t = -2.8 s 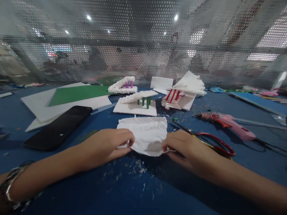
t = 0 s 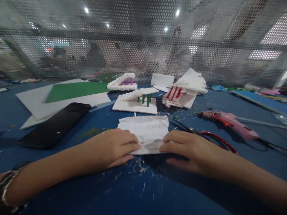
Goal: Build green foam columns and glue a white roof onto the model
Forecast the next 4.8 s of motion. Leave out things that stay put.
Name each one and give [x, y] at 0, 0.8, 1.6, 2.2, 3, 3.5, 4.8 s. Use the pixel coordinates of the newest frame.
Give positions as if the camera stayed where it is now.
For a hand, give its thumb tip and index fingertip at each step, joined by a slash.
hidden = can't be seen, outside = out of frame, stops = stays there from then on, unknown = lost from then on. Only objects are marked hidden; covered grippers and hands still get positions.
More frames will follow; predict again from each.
white tissue sheet: [144, 134] [148, 134] [148, 134] [148, 138] [146, 149] [129, 125] [146, 127]
left hand: [135, 153]/[140, 150] [125, 146]/[123, 154] [126, 141]/[125, 148] [122, 141]/[125, 147] [120, 119]/[126, 123] [119, 82]/[120, 47] [155, 91]/[155, 100]
right hand: [167, 159]/[160, 155] [178, 142]/[183, 154] [169, 153]/[160, 154] [170, 165]/[161, 168] [136, 126]/[127, 102] [111, 66]/[128, 82] [159, 106]/[151, 105]

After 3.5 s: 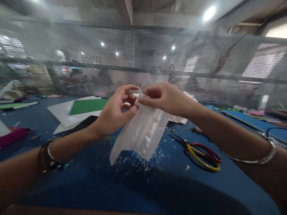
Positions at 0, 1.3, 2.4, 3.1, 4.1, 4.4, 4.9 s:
white tissue sheet: [143, 128] [151, 131] [150, 126] [153, 122] [146, 114] [151, 124] [154, 125]
left hand: [139, 106]/[140, 90] [156, 110]/[156, 116] [154, 109]/[151, 110] [149, 103]/[149, 104] [148, 101]/[143, 101] [155, 111]/[158, 103] [158, 111]/[157, 111]
right hand: [137, 100]/[143, 106] [159, 119]/[154, 118] [158, 112]/[160, 113] [164, 104]/[163, 105] [167, 118]/[164, 121] [159, 114]/[160, 107] [159, 116]/[161, 119]

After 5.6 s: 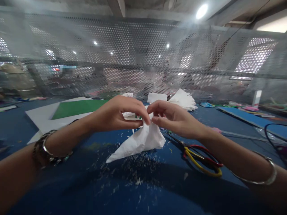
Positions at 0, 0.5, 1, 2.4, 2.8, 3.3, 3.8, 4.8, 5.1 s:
white tissue sheet: [143, 140] [159, 138] [158, 140] [143, 151] [141, 148] [140, 147] [142, 146] stops
left hand: [145, 123]/[151, 128] [147, 115]/[153, 107] [150, 118]/[154, 97] [141, 174]/[137, 177] [137, 164]/[133, 175] [135, 162]/[133, 167] [133, 166]/[133, 170] [130, 162]/[120, 166] [130, 162]/[126, 163]
right hand: [151, 119]/[146, 117] [150, 115]/[150, 109] [150, 113]/[151, 115] [160, 174]/[158, 174] [157, 166]/[157, 171] [160, 165]/[162, 169] [158, 169]/[158, 168] [159, 160]/[161, 163] [159, 158]/[157, 161]

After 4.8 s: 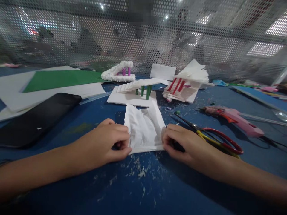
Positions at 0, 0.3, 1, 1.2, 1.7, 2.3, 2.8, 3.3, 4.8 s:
white tissue sheet: [144, 128] [144, 128] [153, 123] [158, 115] [144, 120] [155, 121] [158, 113] [148, 105] [145, 110]
left hand: [130, 148]/[118, 153] [130, 148]/[125, 149] [162, 155]/[157, 146] [172, 138]/[162, 136] [161, 85]/[149, 90] [161, 58]/[152, 71] [158, 69]/[157, 73] [153, 67]/[149, 72] [152, 79]/[151, 80]
right hand: [166, 146]/[170, 151] [166, 144]/[164, 149] [168, 145]/[162, 146] [174, 137]/[168, 136] [195, 75]/[182, 76] [155, 56]/[154, 57] [158, 65]/[160, 63] [165, 62]/[162, 59] [154, 74]/[154, 73]

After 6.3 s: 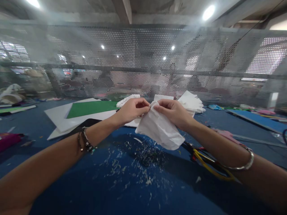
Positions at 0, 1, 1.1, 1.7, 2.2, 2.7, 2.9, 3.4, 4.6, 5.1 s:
white tissue sheet: [159, 127] [161, 131] [161, 131] [159, 130] [160, 132] [159, 129] [156, 134] [160, 128] [161, 126] [164, 127]
left hand: [150, 110]/[151, 111] [153, 109]/[153, 110] [152, 110]/[153, 110] [155, 109]/[153, 113] [156, 109]/[152, 112] [155, 106]/[147, 110] [156, 110]/[148, 113] [154, 109]/[147, 114] [156, 113]/[150, 117] [156, 116]/[151, 118]
right hand: [152, 107]/[154, 111] [151, 107]/[153, 111] [151, 107]/[153, 111] [151, 107]/[157, 109] [152, 106]/[156, 106] [154, 109]/[151, 112] [150, 117]/[147, 110] [152, 116]/[151, 112] [153, 114]/[155, 115] [157, 115]/[158, 116]

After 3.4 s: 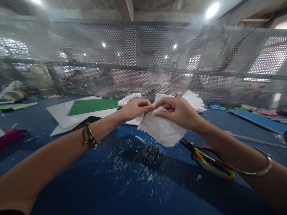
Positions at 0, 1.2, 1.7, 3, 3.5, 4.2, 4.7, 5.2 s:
white tissue sheet: [162, 127] [163, 124] [166, 126] [165, 125] [161, 129] [160, 132] [158, 132] [161, 132]
left hand: [157, 108]/[149, 113] [158, 111]/[152, 115] [159, 114]/[153, 116] [157, 112]/[155, 114] [160, 115]/[156, 114] [154, 107]/[148, 109] [154, 112]/[148, 114] [154, 111]/[150, 112]
right hand: [154, 114]/[153, 110] [155, 112]/[157, 113] [159, 114]/[160, 114] [158, 114]/[159, 112] [159, 112]/[163, 112] [161, 114]/[158, 111] [160, 119]/[156, 117] [160, 111]/[157, 111]

